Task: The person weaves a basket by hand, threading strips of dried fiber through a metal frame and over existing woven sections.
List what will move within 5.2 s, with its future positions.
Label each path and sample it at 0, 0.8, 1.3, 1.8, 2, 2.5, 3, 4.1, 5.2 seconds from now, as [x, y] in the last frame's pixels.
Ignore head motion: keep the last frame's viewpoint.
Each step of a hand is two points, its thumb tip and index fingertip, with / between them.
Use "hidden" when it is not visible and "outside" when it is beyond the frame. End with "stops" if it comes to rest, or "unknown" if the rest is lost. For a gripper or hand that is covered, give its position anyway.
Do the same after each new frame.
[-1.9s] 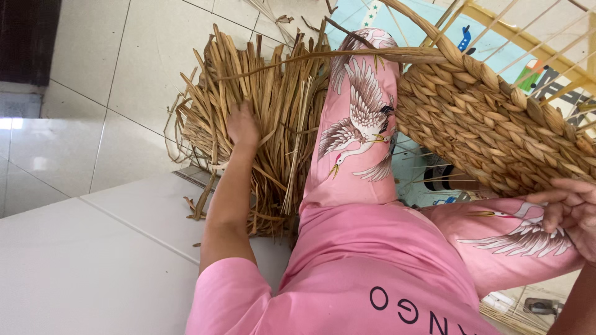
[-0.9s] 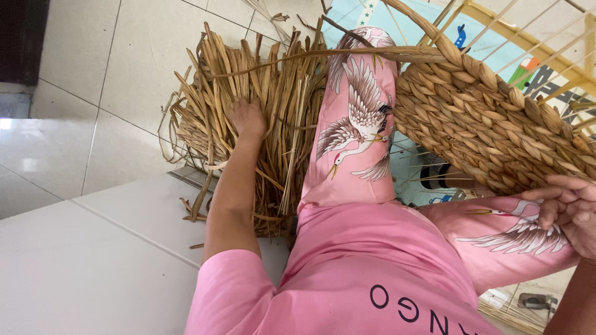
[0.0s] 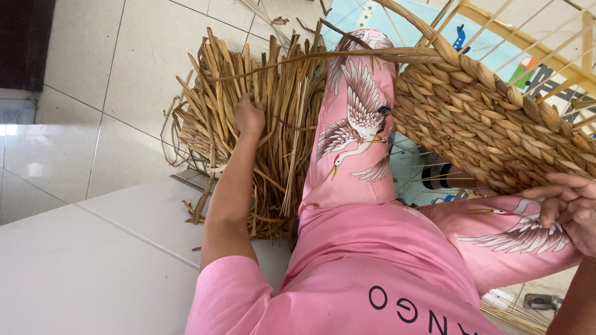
woven basket on yellow metal frame: [496, 104] [508, 97] [508, 97] [508, 97] [508, 97] [505, 89] [502, 87] [504, 82] [542, 97]
long dried fiber strip: hidden [297, 142] [349, 149] [382, 106] [415, 61] outside outside [444, 124] outside
left hand: [261, 103]/[251, 96] [284, 154]/[278, 153] [320, 162]/[324, 156] [257, 94]/[249, 86] [372, 122]/[377, 98] [406, 27]/[402, 36] [413, 22]/[416, 26] [403, 76]/[403, 68] [461, 71]/[456, 65]
right hand: [577, 204]/[555, 180] [386, 166]/[380, 157] [379, 146]/[376, 132] unknown

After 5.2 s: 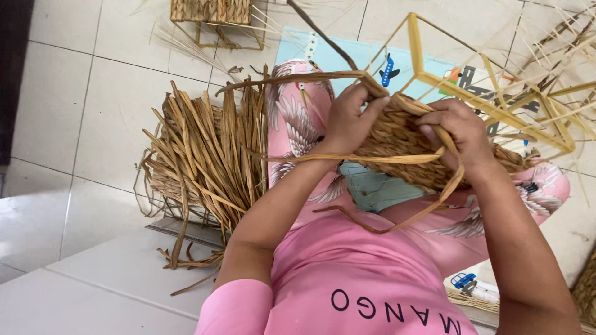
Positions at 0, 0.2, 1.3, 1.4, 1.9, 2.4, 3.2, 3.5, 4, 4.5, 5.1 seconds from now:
woven basket on yellow metal frame: [447, 116] [446, 113] [427, 119] [423, 122] [401, 125] [409, 132] [418, 141] [388, 141] [426, 128] stops
long dried fiber strip: [453, 181] [462, 183] [409, 194] [393, 197] [323, 218] [308, 227] stops
bundle of thin pale sticks: hidden hidden hidden hidden [265, 172] [265, 172] [259, 164] [243, 153] [243, 144] [270, 147] [272, 151]
left hand: [387, 100]/[383, 94] [380, 95]/[378, 90] [238, 90]/[240, 91] [189, 100]/[191, 101] [149, 206]/[151, 203] [184, 193]/[180, 193] [256, 157]/[251, 154] [245, 163]/[241, 160] [236, 158]/[245, 156] [261, 168]/[266, 170] [265, 172]/[268, 173]
right hand: [424, 126]/[423, 119] [416, 127]/[416, 120] [401, 139]/[405, 129] [398, 140]/[402, 130] [412, 159]/[396, 133] [427, 155]/[428, 145] [412, 158]/[411, 147] [349, 162]/[341, 153] [285, 136]/[274, 127] [289, 96]/[272, 72] [292, 106]/[288, 96]

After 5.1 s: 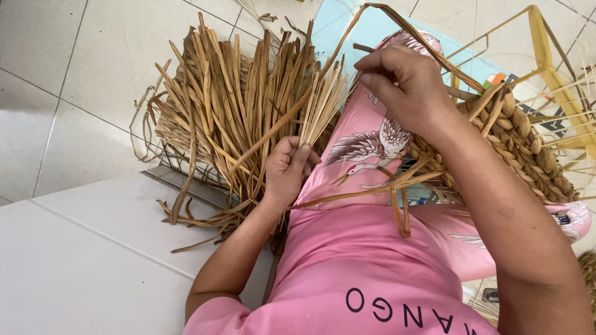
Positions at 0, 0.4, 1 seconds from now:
right hand: [364, 79]/[361, 66] [367, 73]/[363, 63] [382, 85]/[389, 78]

